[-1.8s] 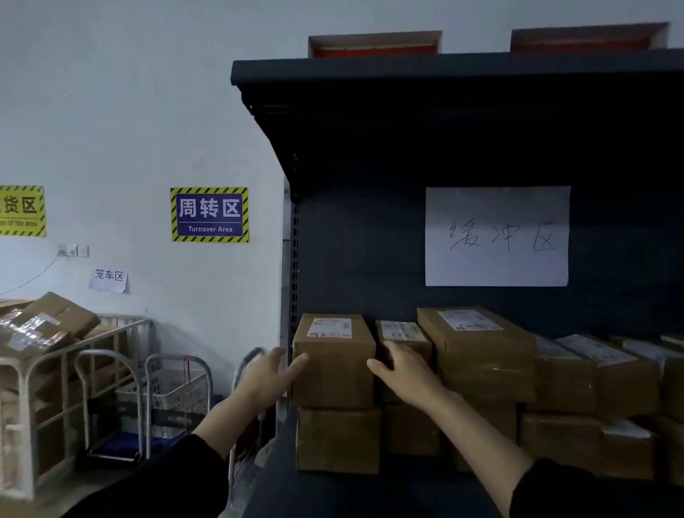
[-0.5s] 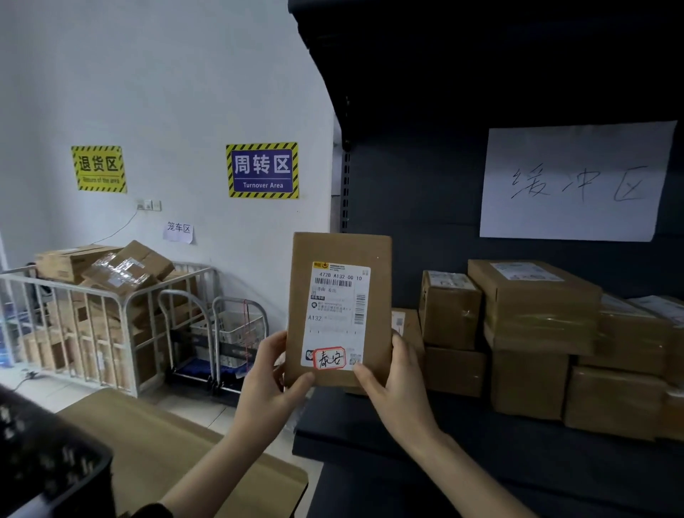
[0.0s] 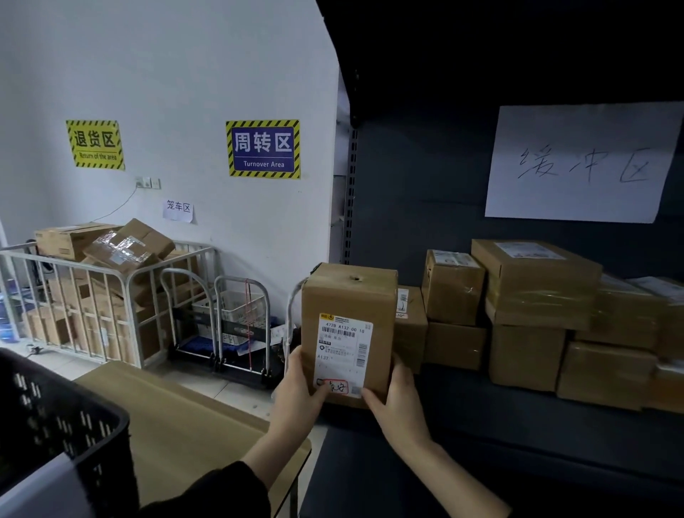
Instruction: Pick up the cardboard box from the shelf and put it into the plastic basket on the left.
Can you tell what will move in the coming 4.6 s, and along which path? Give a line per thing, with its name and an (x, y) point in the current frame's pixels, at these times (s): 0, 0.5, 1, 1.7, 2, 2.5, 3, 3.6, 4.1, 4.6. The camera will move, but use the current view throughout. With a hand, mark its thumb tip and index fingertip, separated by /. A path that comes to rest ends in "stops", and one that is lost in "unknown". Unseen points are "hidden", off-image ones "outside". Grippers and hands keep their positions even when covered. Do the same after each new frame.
large cardboard box with white label: (348, 334) (349, 336) (332, 332) stops
medium cardboard box with white label: (534, 282) (534, 282) (534, 282) (534, 282) (534, 282) (549, 286) (590, 328) (615, 363) (512, 355) (496, 354)
left hand: (328, 384)/(307, 347) (339, 390)/(291, 337) (410, 417)/(384, 354) (503, 341)/(479, 294) (507, 274)/(477, 263) (532, 267)/(511, 256) (558, 322)/(546, 305) (571, 431)/(562, 388) (476, 422)/(457, 359) (475, 416)/(436, 356)
right hand: (359, 388)/(384, 347) (371, 384)/(403, 340) (443, 387)/(462, 346) (584, 332)/(601, 298) (589, 271)/(604, 255) (593, 272)/(594, 262) (652, 342)/(659, 317) (683, 456)/outside (546, 428)/(576, 380) (523, 418)/(547, 371)

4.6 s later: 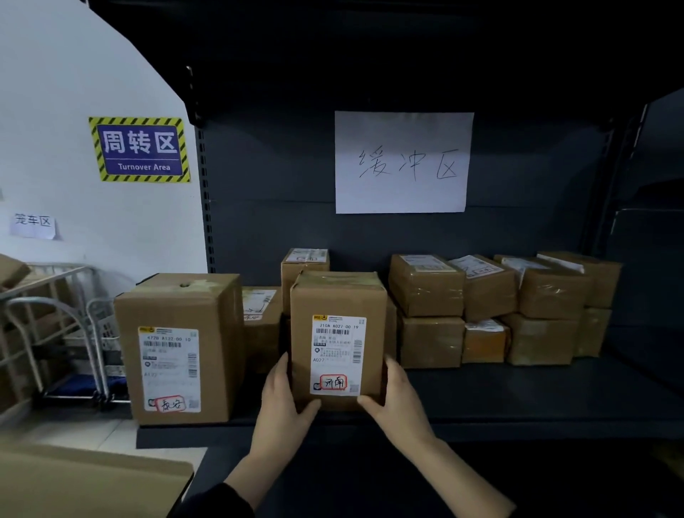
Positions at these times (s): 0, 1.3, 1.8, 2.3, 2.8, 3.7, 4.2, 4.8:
small cardboard box with green-edged label: (426, 285) (430, 282) (453, 294) (450, 351) (438, 358) (419, 350) stops
left hand: (317, 402)/(282, 351) (422, 280)/(397, 268) (443, 320)/(429, 305) (434, 397)/(416, 349) (420, 412)/(405, 357) (306, 408)/(278, 369) (327, 390)/(296, 363) (333, 403)/(293, 363)
right hand: (357, 394)/(378, 348) (451, 284)/(459, 268) (470, 311)/(480, 292) (460, 395)/(483, 351) (456, 409)/(474, 360) (433, 390)/(444, 349) (429, 384)/(441, 343) (433, 388)/(444, 346)

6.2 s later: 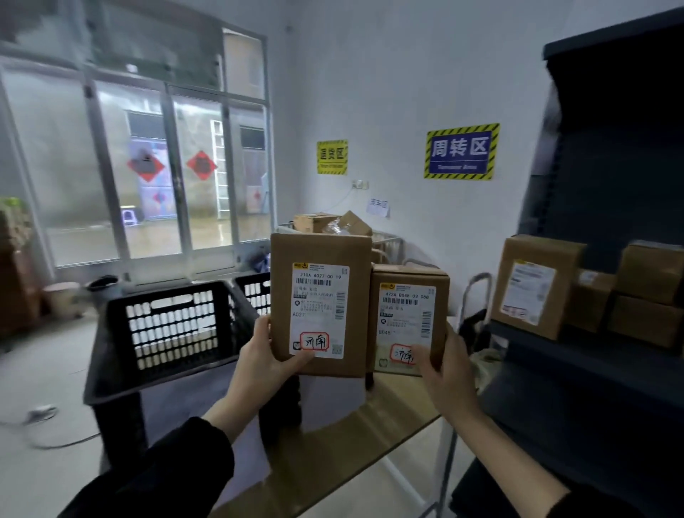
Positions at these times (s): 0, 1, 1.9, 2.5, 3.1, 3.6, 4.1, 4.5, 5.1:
medium cardboard box with white label: (321, 304) (238, 254) (257, 246) (274, 276) (272, 312) (271, 324) stops
small cardboard box with green-edged label: (408, 321) (295, 262) (299, 253) (305, 283) (303, 316) (302, 327) (301, 324) stops
left hand: (311, 353)/(285, 320) (235, 289)/(210, 274) (256, 269)/(236, 258) (273, 291)/(254, 289) (276, 324)/(256, 328) (276, 333)/(257, 338) (275, 330)/(253, 330) (275, 324)/(266, 319) (275, 325)/(267, 321)
right hand: (411, 344)/(424, 317) (302, 271)/(307, 257) (305, 256)/(310, 250) (310, 284)/(314, 282) (310, 316)/(315, 314) (308, 327)/(314, 325) (305, 325)/(312, 319) (294, 325)/(293, 319) (295, 325)/(292, 321)

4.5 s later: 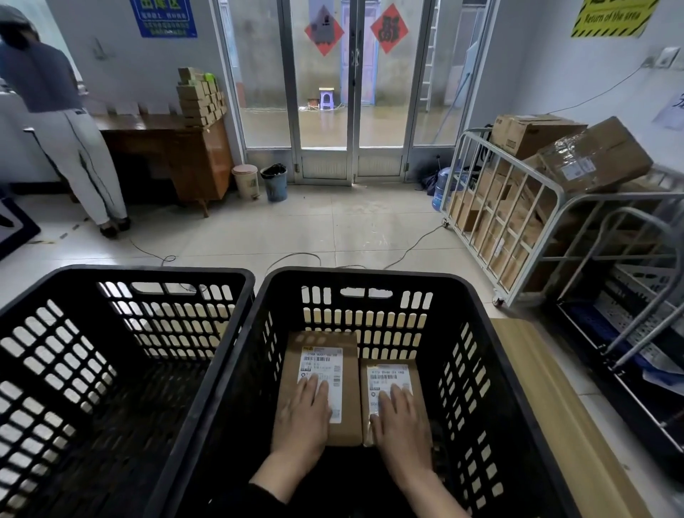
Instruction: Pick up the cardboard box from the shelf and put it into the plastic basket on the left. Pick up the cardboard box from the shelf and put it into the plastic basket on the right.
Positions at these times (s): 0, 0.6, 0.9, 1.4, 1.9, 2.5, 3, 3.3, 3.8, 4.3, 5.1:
left hand: (328, 398)/(321, 369) (328, 398)/(323, 371) (345, 382)/(335, 353) (362, 414)/(350, 341) outside unknown
right hand: (373, 408)/(380, 382) (374, 407)/(377, 384) (379, 381)/(385, 354) (415, 424)/(448, 374) outside unknown

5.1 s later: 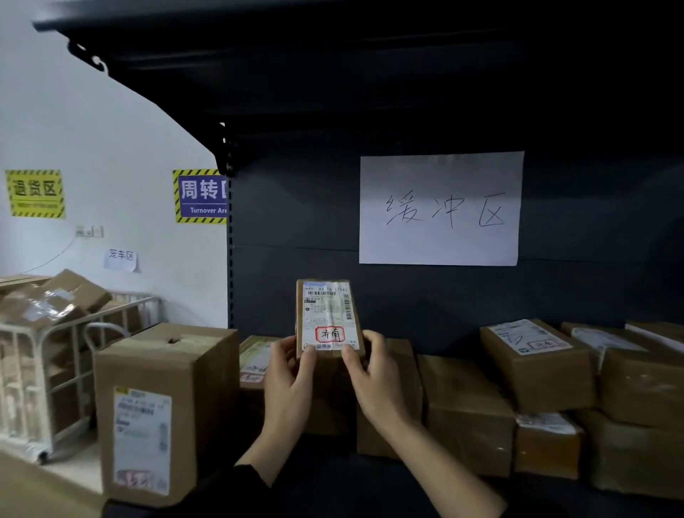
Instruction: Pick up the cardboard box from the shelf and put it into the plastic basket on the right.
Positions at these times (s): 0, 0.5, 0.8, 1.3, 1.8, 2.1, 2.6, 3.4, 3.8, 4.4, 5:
small cardboard box with blue-topped label: (328, 320) (323, 398) (326, 433) stops
small cardboard box with scribbled label: (537, 364) (537, 364) (537, 364) (537, 364) (537, 364) (537, 364) (537, 364) (548, 341) (554, 407) (504, 464) (452, 444)
left hand: (312, 345)/(304, 335) (318, 458)/(290, 408) (323, 501)/(293, 438) outside/(321, 476) (476, 515)/(445, 447) (521, 487)/(488, 424) (519, 393)/(483, 353) (539, 373)/(528, 333) (561, 476)/(537, 400) outside/(468, 472) outside
right hand: (342, 345)/(354, 329) (334, 450)/(355, 393) (337, 500)/(353, 426) (399, 498)/(408, 438) (514, 507)/(517, 447) (578, 500)/(584, 443) (578, 385)/(593, 347) (580, 378)/(605, 348) (586, 472)/(622, 422) outside/(568, 482) outside/(497, 454)

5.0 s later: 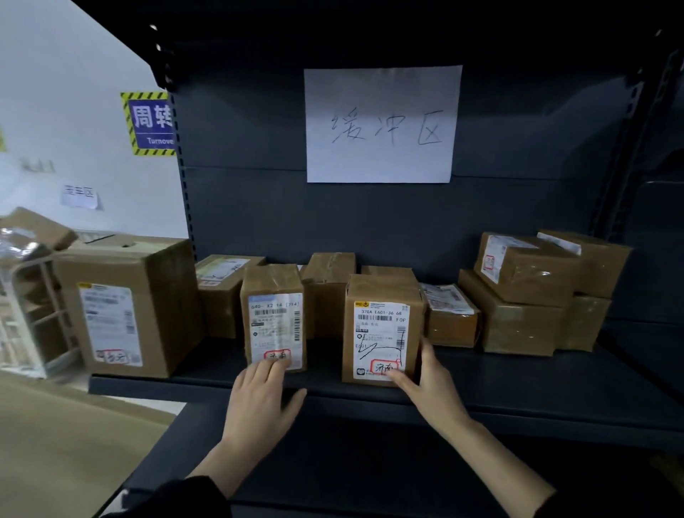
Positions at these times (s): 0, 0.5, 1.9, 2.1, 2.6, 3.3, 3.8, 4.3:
small cardboard box with blue-topped label: (274, 318) (272, 319) (172, 370) (73, 404) outside outside outside outside
small cardboard box with scribbled label: (383, 330) (340, 325) (280, 350) (211, 368) outside outside outside outside
left hand: (300, 408)/(287, 375) (269, 361)/(237, 326) (199, 412)/(156, 372) (109, 452)/(60, 400) outside outside outside outside
right hand: (386, 370)/(409, 328) (350, 358)/(369, 316) (294, 375)/(308, 333) (223, 395)/(244, 349) outside outside outside outside

